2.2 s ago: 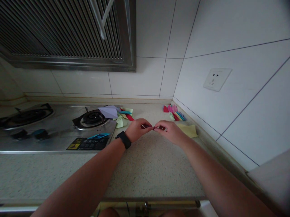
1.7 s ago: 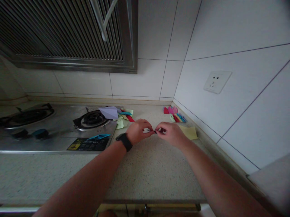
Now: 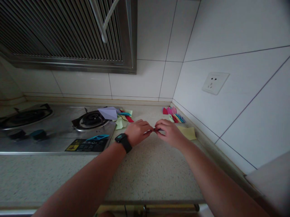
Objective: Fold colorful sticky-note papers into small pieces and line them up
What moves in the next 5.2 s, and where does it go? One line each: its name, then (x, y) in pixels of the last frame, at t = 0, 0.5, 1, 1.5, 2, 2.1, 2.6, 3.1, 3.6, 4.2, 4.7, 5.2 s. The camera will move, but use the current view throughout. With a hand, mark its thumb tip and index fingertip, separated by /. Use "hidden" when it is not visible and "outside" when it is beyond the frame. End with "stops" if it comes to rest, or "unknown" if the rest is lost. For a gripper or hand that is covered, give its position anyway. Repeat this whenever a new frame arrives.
small lavender folded paper: (154, 130) (154, 130) (152, 127) (154, 130) (154, 131) (154, 131) (152, 126) (153, 125) (152, 123) (152, 126) stops
left hand: (151, 131)/(153, 131) (151, 131)/(153, 132) (149, 127)/(149, 129) (152, 132)/(153, 130) (153, 131)/(153, 132) (153, 131)/(153, 132) (150, 128)/(152, 125) (147, 125)/(148, 122) (146, 123)/(146, 119) (147, 125)/(148, 121) (146, 125)/(146, 126) (144, 123)/(144, 121)
right hand: (157, 132)/(156, 132) (156, 132)/(154, 132) (156, 131)/(155, 128) (157, 132)/(156, 131) (155, 132)/(154, 133) (155, 132)/(154, 132) (158, 128)/(156, 127) (159, 127)/(161, 126) (161, 128)/(160, 127) (161, 129)/(160, 129) (161, 129)/(161, 129) (160, 131)/(157, 130)

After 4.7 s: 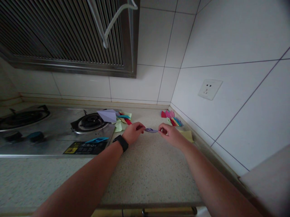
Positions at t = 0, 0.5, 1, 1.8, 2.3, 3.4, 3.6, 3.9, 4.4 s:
small lavender folded paper: (151, 130) (150, 130) (167, 122) stops
left hand: (145, 128)/(145, 129) (143, 126)/(143, 124) (144, 132)/(145, 128) (145, 134)/(146, 131) (145, 134)/(147, 132) (145, 136)/(146, 135) (143, 134)/(144, 133) (138, 131)/(140, 128) (119, 127)/(125, 125)
right hand: (160, 132)/(159, 132) (159, 134)/(156, 133) (166, 127)/(168, 126) (164, 126)/(169, 129) (157, 131)/(155, 132) (150, 141)/(148, 142) stops

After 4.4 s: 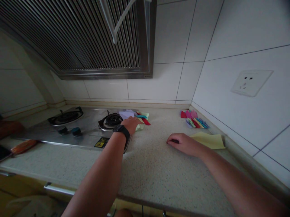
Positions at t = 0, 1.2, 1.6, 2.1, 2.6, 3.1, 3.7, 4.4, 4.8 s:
light green paper airplane: (139, 127) (163, 126) (165, 125) (163, 125) (164, 125) (164, 125) (166, 127) (169, 128) (169, 127)
left hand: (137, 127)/(143, 125) (158, 120)/(159, 120) (165, 127)/(166, 126) (168, 130)/(167, 130) (168, 130)/(167, 130) (165, 128)/(166, 129) (168, 132)/(167, 133) (170, 136)/(169, 136) (170, 136)/(168, 135)
right hand: (169, 143)/(167, 144) (171, 136)/(169, 130) (171, 135)/(170, 137) (171, 134)/(170, 134) (170, 135)/(173, 140) (171, 135)/(174, 139) (172, 135)/(170, 137) (170, 139)/(166, 137) (171, 139)/(166, 136)

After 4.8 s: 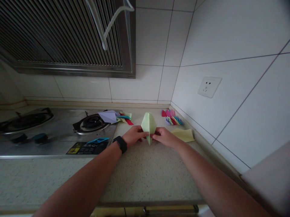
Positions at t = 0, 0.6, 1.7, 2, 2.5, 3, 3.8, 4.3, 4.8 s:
light green paper airplane: (149, 125) (149, 125) (150, 122) (150, 123) (150, 124) (151, 129) (152, 131) stops
left hand: (150, 133)/(149, 133) (150, 135)/(149, 136) (147, 129)/(146, 129) (146, 128)/(146, 127) (146, 127)/(145, 126) (147, 130)/(148, 128) (148, 133)/(148, 132) stops
right hand: (151, 137)/(147, 134) (152, 136)/(148, 134) (154, 130)/(154, 131) (155, 129)/(154, 127) (155, 129)/(155, 128) (153, 131)/(154, 131) (152, 134)/(152, 135) stops

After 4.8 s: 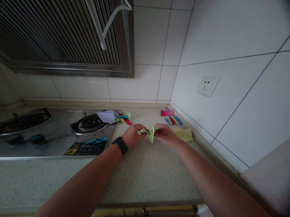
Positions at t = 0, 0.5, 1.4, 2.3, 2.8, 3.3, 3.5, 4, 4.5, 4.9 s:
light green paper airplane: (150, 133) (150, 123) (152, 122) (152, 126) (167, 114) (171, 115) (171, 124) (177, 129) (179, 131) (178, 133)
left hand: (146, 134)/(148, 132) (147, 132)/(147, 134) (145, 129)/(143, 133) (143, 128)/(143, 130) (142, 123)/(144, 126) (144, 130)/(146, 131) (145, 132)/(146, 134) (146, 135)/(147, 137) stops
right hand: (151, 133)/(154, 135) (152, 133)/(152, 133) (160, 122)/(161, 117) (160, 123)/(158, 119) (171, 115)/(172, 114) (176, 114)/(175, 114) (177, 117)/(176, 118) (184, 124)/(183, 124) (186, 127)/(185, 126) (186, 131)/(182, 127)

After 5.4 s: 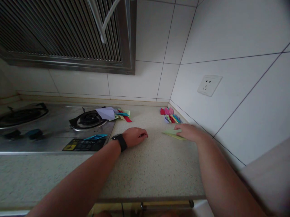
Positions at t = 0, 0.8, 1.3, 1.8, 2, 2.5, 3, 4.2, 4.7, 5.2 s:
small teal folded paper: (123, 114) (123, 114) (123, 114) (122, 114) (122, 114) (141, 123) (148, 125) (150, 128) (150, 131) (152, 131)
left hand: (147, 136)/(147, 138) (146, 136)/(147, 137) (135, 125)/(136, 123) (129, 123)/(128, 119) (129, 122)/(129, 117) (141, 121)/(141, 119) (148, 126)/(145, 119) (146, 130)/(148, 127) (149, 133)/(149, 130) (149, 131)/(148, 131)
right hand: (177, 133)/(175, 131) (177, 130)/(172, 126) (162, 128)/(158, 130) (161, 129)/(157, 130) (161, 130)/(157, 131) (161, 129)/(156, 131) (154, 131)/(152, 130) (155, 130)/(153, 127) (155, 135)/(152, 129) (153, 135)/(151, 129)

